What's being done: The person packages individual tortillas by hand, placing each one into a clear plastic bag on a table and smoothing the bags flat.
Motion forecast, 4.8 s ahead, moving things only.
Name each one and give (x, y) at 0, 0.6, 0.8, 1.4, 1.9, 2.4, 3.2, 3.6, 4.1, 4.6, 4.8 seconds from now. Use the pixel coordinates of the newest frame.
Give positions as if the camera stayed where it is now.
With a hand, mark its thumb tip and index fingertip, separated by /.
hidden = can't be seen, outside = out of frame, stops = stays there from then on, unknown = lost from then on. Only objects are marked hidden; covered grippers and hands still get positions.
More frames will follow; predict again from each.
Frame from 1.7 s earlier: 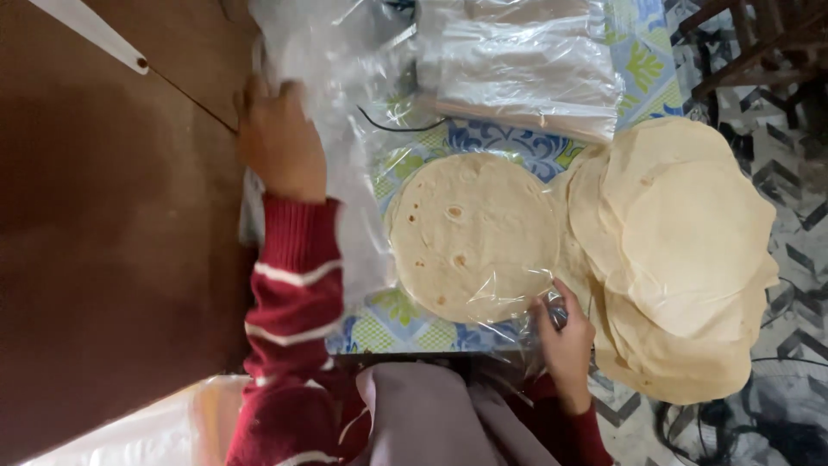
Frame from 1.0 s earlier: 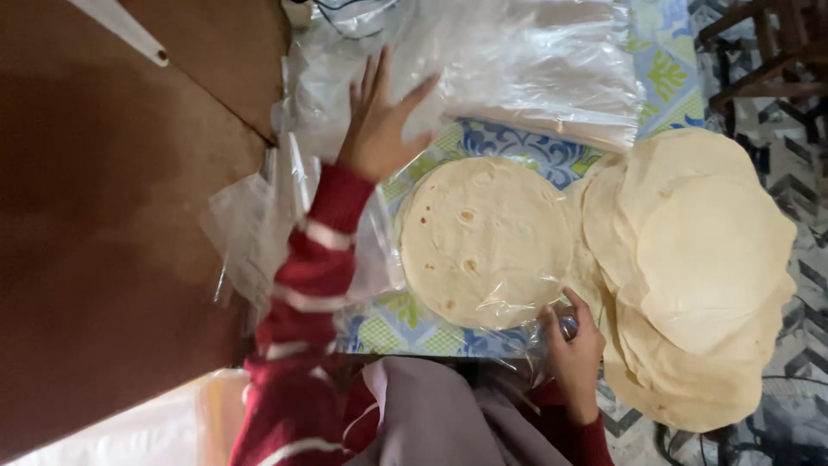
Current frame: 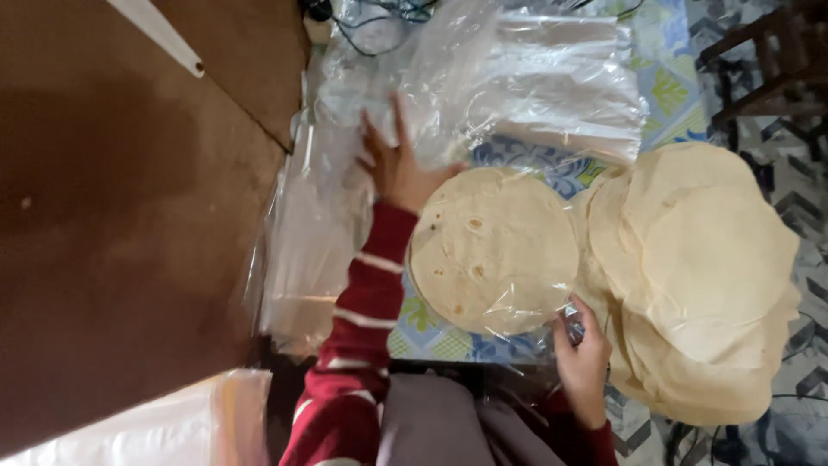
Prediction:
clear plastic sheet: (530, 324) (519, 335) (524, 337) (512, 348) (503, 336) (499, 317) (544, 429) (538, 422) (510, 392) (498, 386) (498, 389)
crumpled clear plastic bag: (433, 78) outside (426, 12) (363, 88) stops
neat stack of round tortillas: (493, 250) (493, 250) (493, 250) (493, 250) (482, 249) (477, 253) (475, 268) (474, 269) (472, 271) stops
left hand: (461, 166)/(393, 97) (410, 25)/(410, 24) (386, 44)/(389, 25) (404, 233)/(389, 203) (427, 264)/(386, 240) (420, 266)/(398, 253) (407, 281)/(381, 260) (403, 279)/(387, 263) (394, 269)/(378, 252) (399, 277)/(389, 286) (393, 280)/(381, 284)
right hand: (556, 315)/(574, 296) (556, 312)/(571, 294) (557, 317)/(572, 300) (550, 313)/(566, 292) (538, 303)/(562, 296) (542, 303)/(554, 300) (573, 414)/(570, 341) (552, 397)/(560, 331) (531, 358)/(545, 318) (537, 344)/(548, 319) (535, 344)/(541, 321)

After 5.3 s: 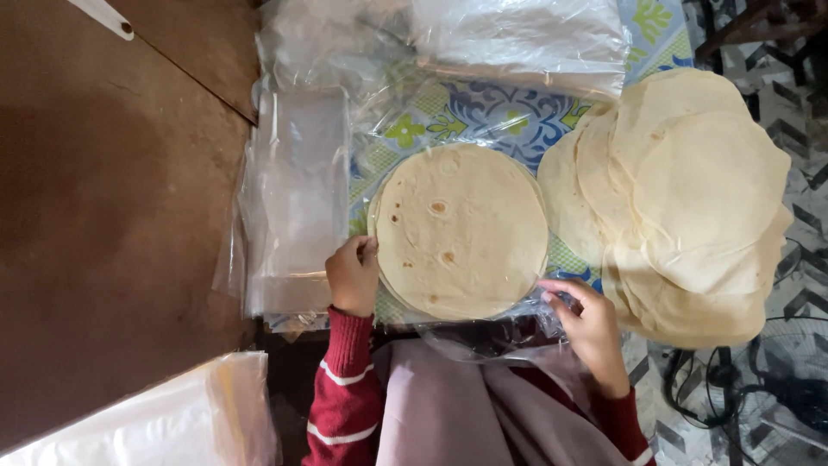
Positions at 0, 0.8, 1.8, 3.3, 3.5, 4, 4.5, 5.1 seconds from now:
clear plastic sheet: (502, 337) (505, 337) (505, 333) (512, 335) (509, 336) (507, 321) (540, 318) (491, 276)
left hand: (373, 238)/(370, 240) (369, 238)/(367, 237) (373, 249)/(368, 244) (383, 265)/(373, 261) (412, 229)/(394, 210) (476, 73)/(464, 62) (485, 74)/(470, 78) (418, 295)/(427, 286)
right hand: (545, 296)/(542, 280) (550, 297)/(546, 284) (553, 294)/(548, 282) (560, 296)/(558, 283) (560, 294)/(560, 280) (562, 296)/(561, 286) (594, 292)/(590, 284) (551, 199)/(555, 186)

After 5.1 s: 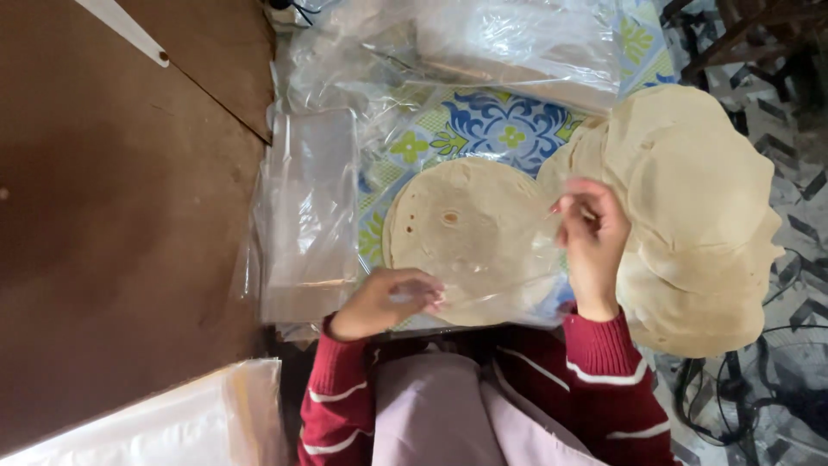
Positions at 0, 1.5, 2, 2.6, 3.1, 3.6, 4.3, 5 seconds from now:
clear plastic sheet: (502, 278) (468, 267) (476, 262) (481, 256) (475, 258) stops
thin floppy tortillas: (699, 192) (699, 192) (699, 192) (726, 201) (788, 205) (717, 219) (714, 234) (724, 230)
left hand: (431, 298)/(439, 290) (395, 235)/(374, 224) (421, 261)/(420, 236) (442, 278)/(430, 233) (438, 279)/(424, 235) (436, 279)/(424, 234) (434, 277)/(426, 231) (431, 283)/(423, 233)
right hand: (557, 204)/(560, 192) (547, 236)/(549, 213) (552, 224)/(553, 213) (655, 220)/(683, 189) (793, 242)/(784, 238) (692, 204)/(688, 204) (684, 218)/(714, 227) (718, 237)/(762, 218)

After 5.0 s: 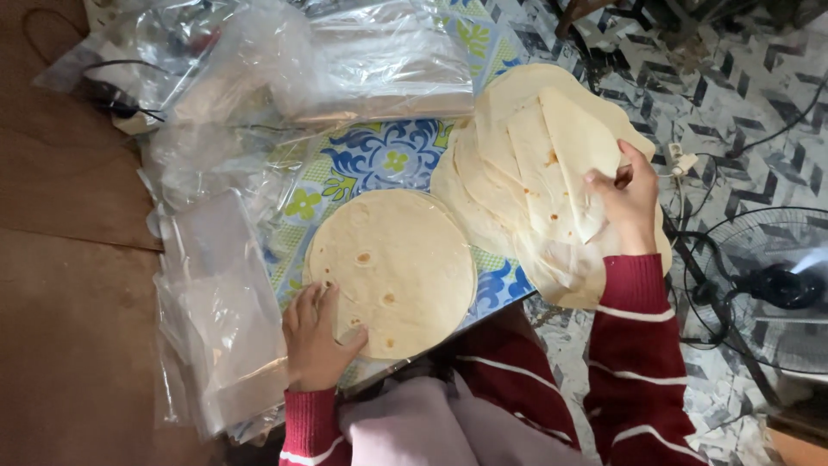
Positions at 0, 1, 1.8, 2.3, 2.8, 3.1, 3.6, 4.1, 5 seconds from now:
clear plastic sheet: (388, 287) (386, 292) (343, 296) (340, 310) (342, 318) (339, 307) (329, 309) (378, 297) (377, 288)
thin floppy tortillas: (595, 168) (642, 150) hidden hidden hidden (572, 178) (557, 171) stops
left hand: (363, 330)/(333, 287) (363, 326)/(334, 284) (366, 328)/(329, 281) (370, 324)/(327, 287) (374, 326)/(329, 280) (372, 325)/(326, 280) (373, 330)/(321, 285) (365, 331)/(311, 293) (354, 333)/(313, 293)
right hand: (594, 176)/(621, 145) (660, 118)/(650, 110) unknown

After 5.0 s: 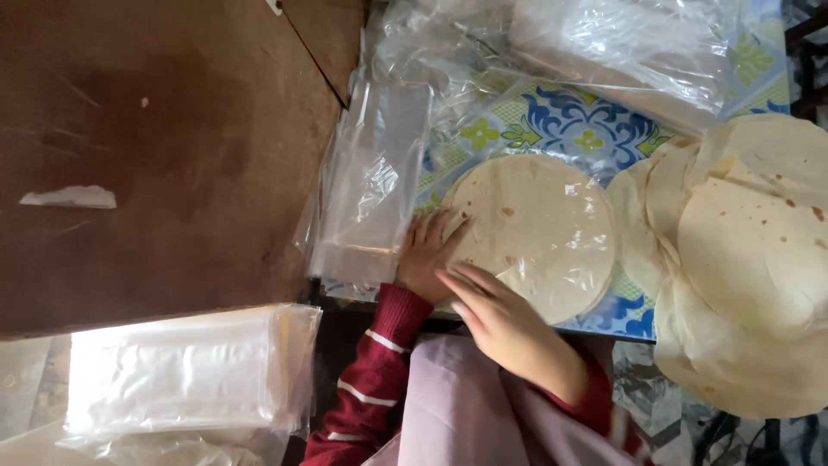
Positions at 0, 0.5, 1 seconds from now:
left hand: (474, 271)/(468, 216) (483, 281)/(469, 217) (465, 206)/(452, 166)
right hand: (464, 303)/(454, 266) (547, 252)/(565, 217) (539, 248)/(575, 185)

